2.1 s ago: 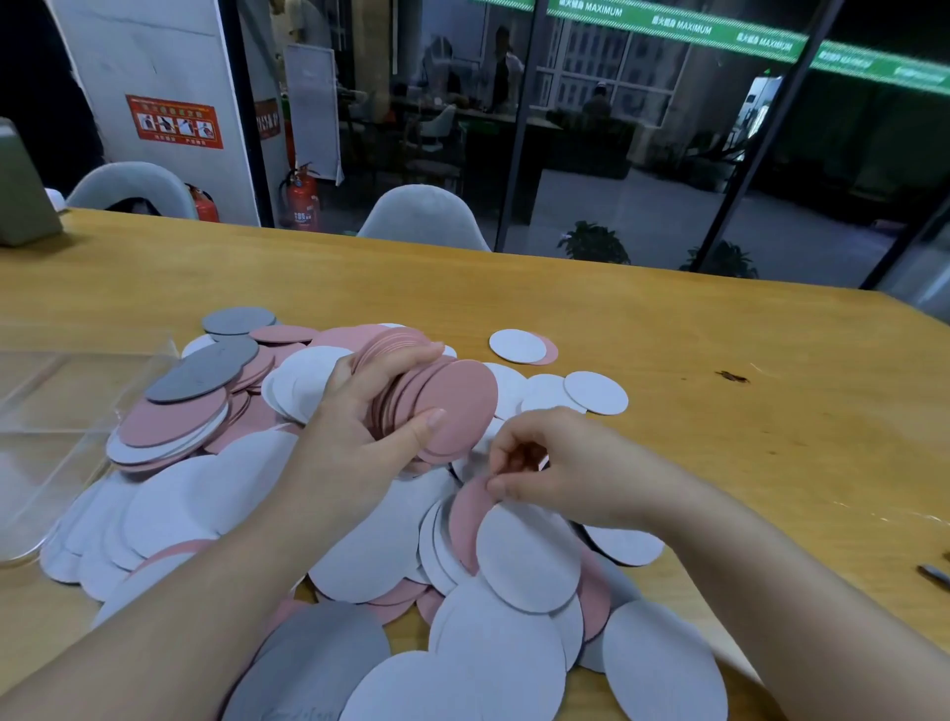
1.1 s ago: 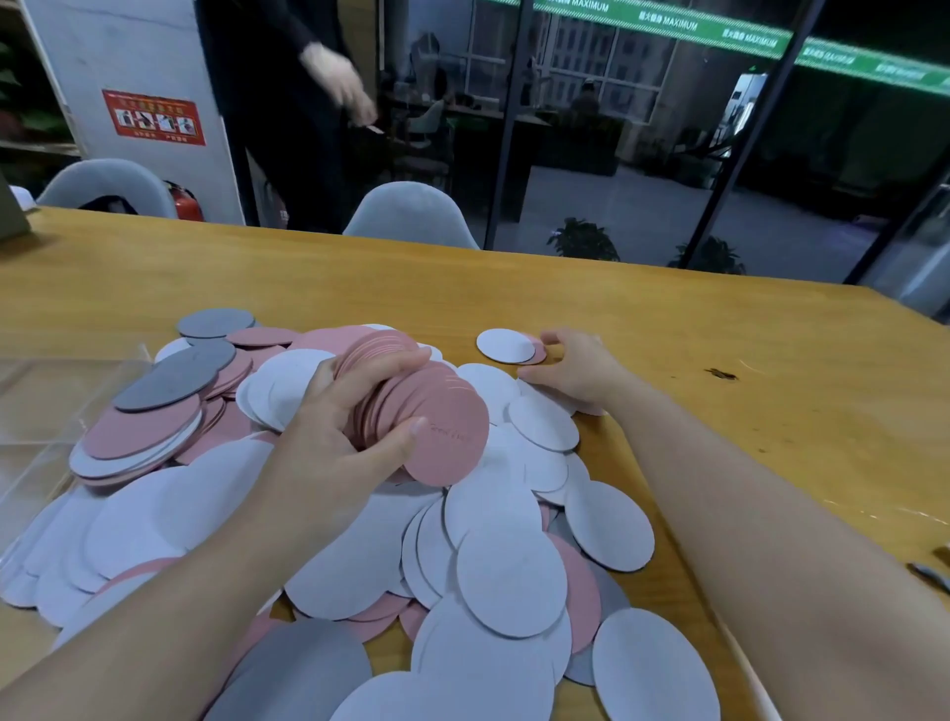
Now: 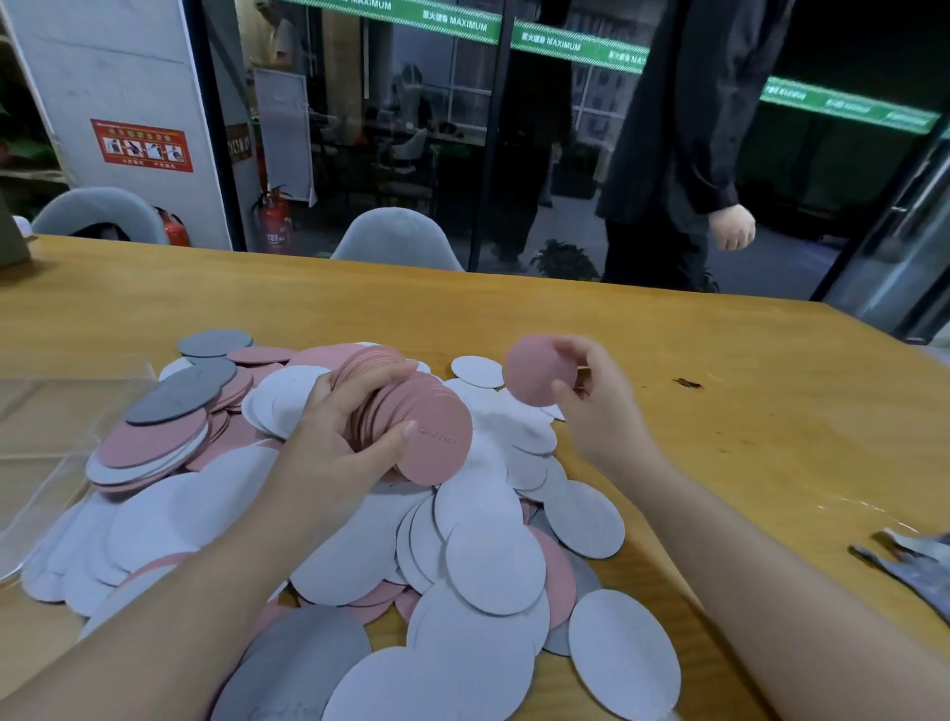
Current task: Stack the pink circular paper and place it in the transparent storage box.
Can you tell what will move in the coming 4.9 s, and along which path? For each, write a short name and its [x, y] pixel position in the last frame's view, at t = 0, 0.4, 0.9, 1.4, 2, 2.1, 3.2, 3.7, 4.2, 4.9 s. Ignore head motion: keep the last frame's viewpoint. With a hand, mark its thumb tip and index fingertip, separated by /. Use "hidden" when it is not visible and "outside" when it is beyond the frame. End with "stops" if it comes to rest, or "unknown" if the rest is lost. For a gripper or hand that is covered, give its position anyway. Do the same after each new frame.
stack of pink paper circles: [407, 415] [404, 421] [422, 431] [422, 430] [366, 418] [309, 385] [238, 388] stops
pink paper circle: [539, 369] [473, 436] [448, 453] [450, 456] hidden hidden hidden hidden hidden hidden
pink paper circle: [552, 577] [552, 577] [558, 593] [521, 475] [398, 443] [345, 401] [263, 387] [265, 386] [260, 386] hidden
pink paper circle: hidden hidden hidden hidden hidden hidden [357, 434] [359, 428] [345, 429] [273, 407]
left hand: [420, 423]/[424, 366] [427, 430]/[440, 378] [441, 449]/[457, 394] [435, 442]/[469, 404] [378, 448]/[390, 380] [326, 408]/[327, 340] [245, 395]/[235, 343] [245, 395]/[237, 344] [240, 391]/[231, 336] [275, 414]/[256, 339]
right hand: [558, 379]/[548, 335] [494, 435]/[512, 416] [532, 540]/[538, 526] [551, 459]/[560, 464] [450, 440]/[459, 446] [435, 429]/[439, 431] [363, 459]/[335, 398] [349, 451]/[338, 401] [321, 415]/[325, 400] [308, 395]/[324, 400]

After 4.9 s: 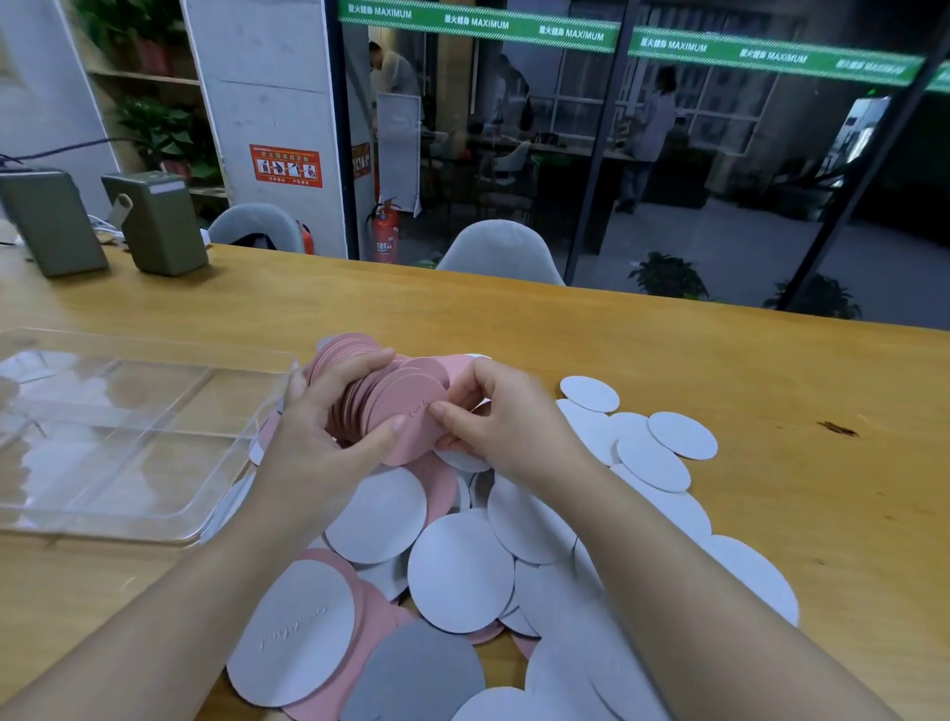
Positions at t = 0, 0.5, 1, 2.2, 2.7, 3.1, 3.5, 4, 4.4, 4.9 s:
stack of pink paper circles: [380, 398] [374, 399] [374, 399] [315, 370] [312, 375] [327, 379] [355, 396] [384, 411] [384, 407] [357, 412]
pink paper circle: hidden hidden hidden [411, 483] [404, 489] [412, 486] [405, 427] [406, 432] hidden hidden
left hand: [410, 424]/[402, 353] [390, 425]/[396, 354] [398, 411]/[391, 358] [324, 367]/[307, 323] [319, 366]/[302, 325] [334, 378]/[321, 326] [368, 405]/[367, 348] [387, 433]/[377, 333] [383, 452]/[362, 333] [361, 421]/[340, 321]
right hand: [434, 406]/[449, 413] [469, 460]/[494, 451] [484, 377]/[494, 404] [415, 449]/[386, 424] [408, 496]/[375, 436] [417, 466]/[414, 449] [424, 415]/[448, 419] [416, 421]/[432, 388] [409, 443]/[408, 364] [461, 367]/[466, 356]

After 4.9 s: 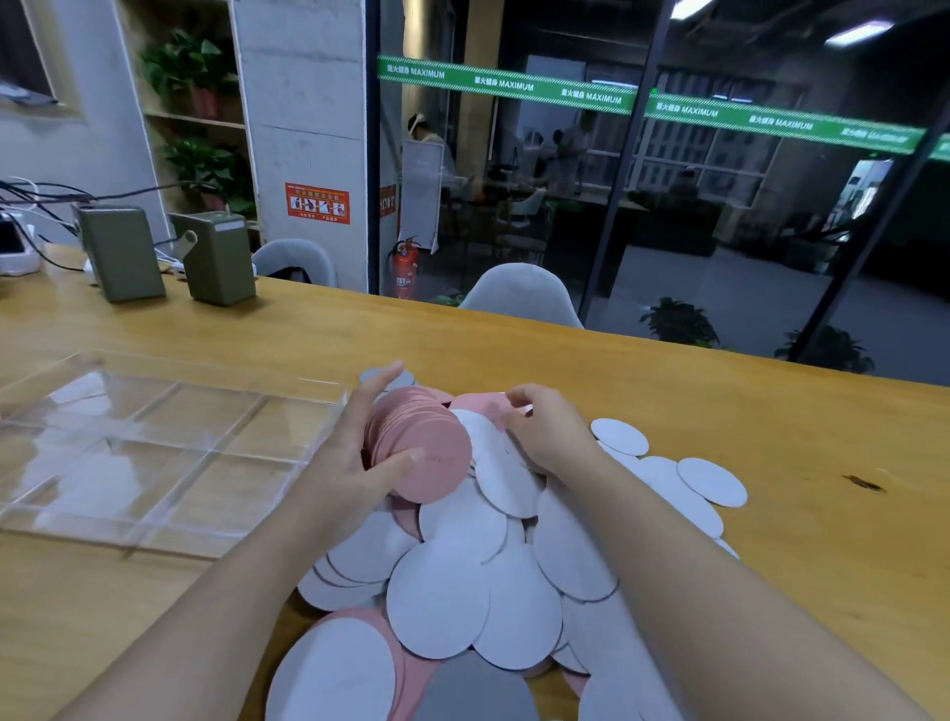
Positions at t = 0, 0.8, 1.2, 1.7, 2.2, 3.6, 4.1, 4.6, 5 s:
stack of pink paper circles: [420, 444] [421, 448] [422, 452] [425, 447] [431, 454] [429, 452] [441, 455] stops
small bunch of pink paper circles: [484, 409] [493, 400] [503, 403] [466, 450] [443, 460] hidden hidden hidden hidden
small bunch of pink paper circles: hidden hidden hidden [498, 408] [495, 412] [535, 413] [457, 468] [448, 467] hidden
left hand: [422, 453]/[410, 360] [426, 454]/[447, 398] [427, 455]/[448, 402] [432, 453]/[452, 404] [436, 464]/[451, 406] [434, 467]/[447, 406] [443, 472]/[446, 406] [439, 471]/[447, 410] [437, 467]/[445, 408]
right hand: [501, 405]/[504, 395] [505, 396]/[507, 380] [528, 392]/[520, 400] [491, 444]/[490, 449] [510, 406]/[499, 388] [552, 408]/[547, 398] [456, 473]/[468, 446] [504, 409]/[485, 381] [501, 439]/[488, 395]

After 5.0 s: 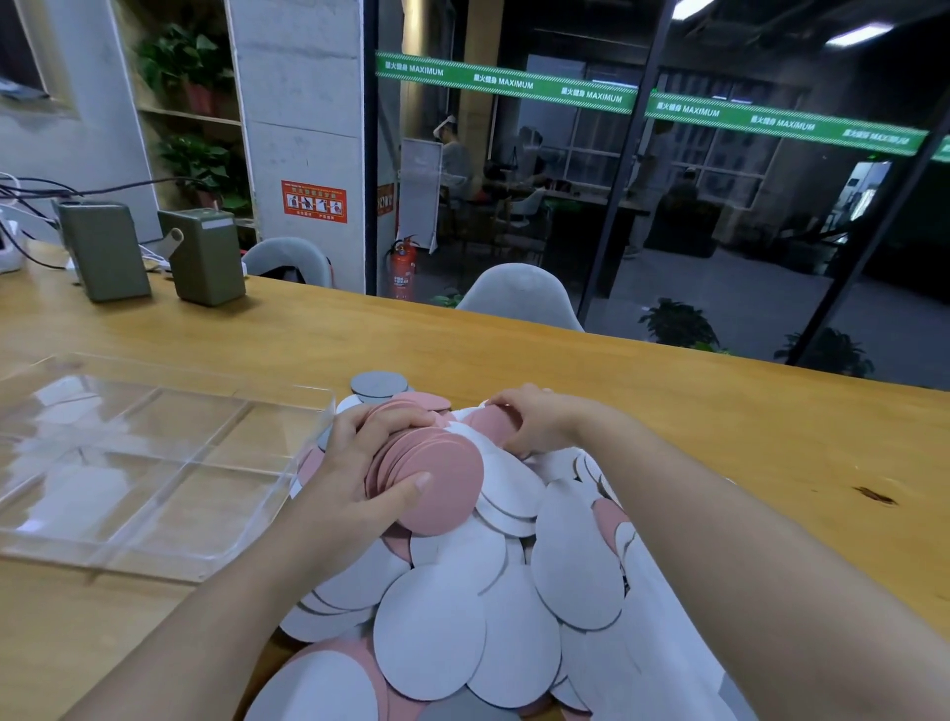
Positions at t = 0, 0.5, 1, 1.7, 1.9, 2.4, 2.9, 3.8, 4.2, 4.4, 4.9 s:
stack of pink paper circles: [426, 474] [426, 474] [428, 477] [252, 608] [104, 679] [65, 699] [86, 693] [2, 410] [43, 359] [60, 363] [57, 372]
small bunch of pink paper circles: [491, 424] [512, 418] [542, 445] [278, 643] hidden hidden hidden hidden hidden hidden hidden
left hand: [427, 485]/[437, 420] [428, 486]/[438, 419] [432, 492]/[438, 422] [247, 677]/[264, 520] outside/[103, 549] outside/[67, 565] outside/[101, 549] outside outside/[19, 337] outside/[38, 348] [8, 331]/[20, 361]
right hand: [497, 449]/[484, 401] [521, 411]/[517, 388] [558, 443]/[549, 426] [295, 600]/[311, 511] [187, 701]/[122, 601] [99, 635]/[133, 554] [93, 657]/[162, 543] [38, 391]/[77, 365] [70, 315]/[36, 348] [74, 321]/[85, 349] [92, 321]/[90, 359]

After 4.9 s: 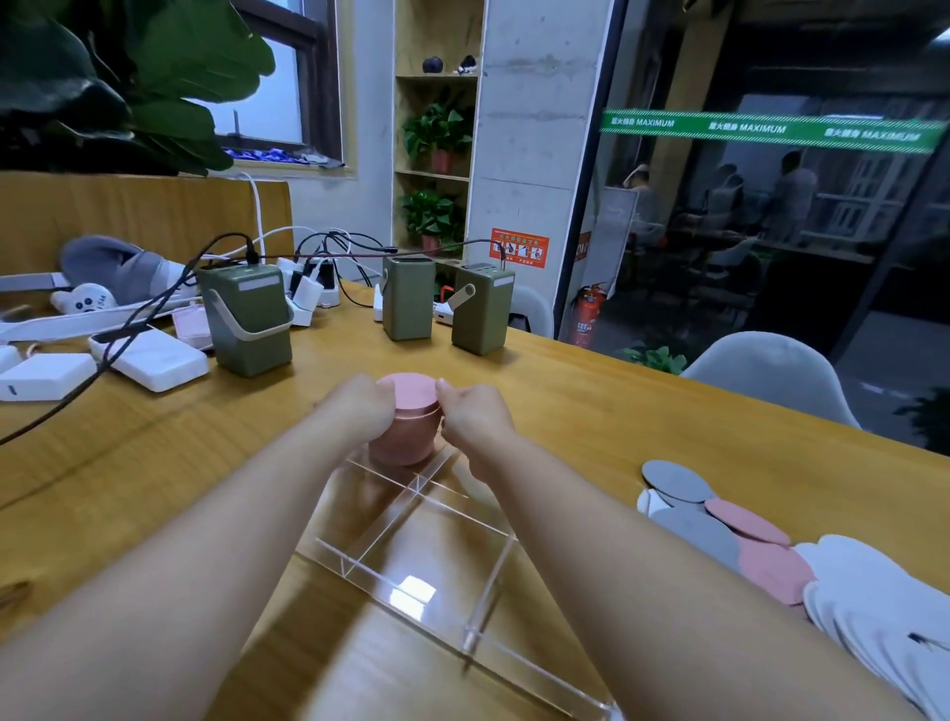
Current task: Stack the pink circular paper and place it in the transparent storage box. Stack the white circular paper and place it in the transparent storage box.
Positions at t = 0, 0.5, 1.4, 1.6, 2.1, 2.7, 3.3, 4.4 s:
stack of white paper circles: hidden hidden outside outside outside [754, 715] outside outside
left hand: [380, 377]/[375, 400] [504, 481]/[450, 413] outside/[741, 635] outside/[744, 664] outside/[815, 691] [732, 709]/[794, 613] outside outside
right hand: [439, 376]/[437, 413] [606, 469]/[602, 437] outside outside outside outside outside outside

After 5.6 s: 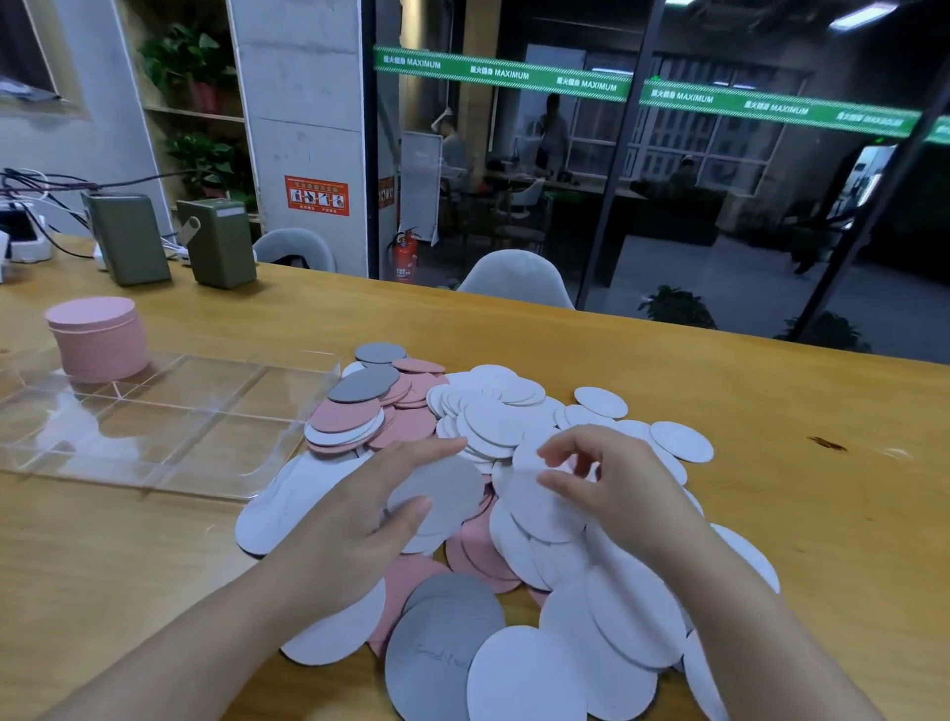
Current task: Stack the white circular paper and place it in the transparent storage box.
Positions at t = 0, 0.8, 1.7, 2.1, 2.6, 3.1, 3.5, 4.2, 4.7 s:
stack of white paper circles: [436, 497] [446, 484] [466, 483] [453, 471] [465, 477] [440, 463] [449, 468] [488, 511] [486, 513]
white paper circle: [546, 501] [543, 507] [549, 467] [542, 479] [468, 476] hidden hidden hidden hidden
small bunch of white paper circles: hidden hidden [533, 540] [533, 540] [533, 540] [508, 576] [500, 542] [497, 510] hidden
left hand: [433, 490]/[474, 442] [430, 480]/[488, 445] [458, 479]/[501, 441] [446, 466]/[483, 424] [480, 473]/[487, 427] [437, 457]/[473, 421] [469, 458]/[488, 422] [492, 494]/[525, 460] [487, 495]/[524, 470]
right hand: [535, 471]/[537, 461] [556, 484]/[555, 475] [525, 482]/[536, 440] [520, 480]/[529, 429] [505, 474]/[500, 471] [491, 570]/[471, 518] [498, 509]/[504, 501] [565, 506]/[563, 501] [558, 564]/[538, 518]

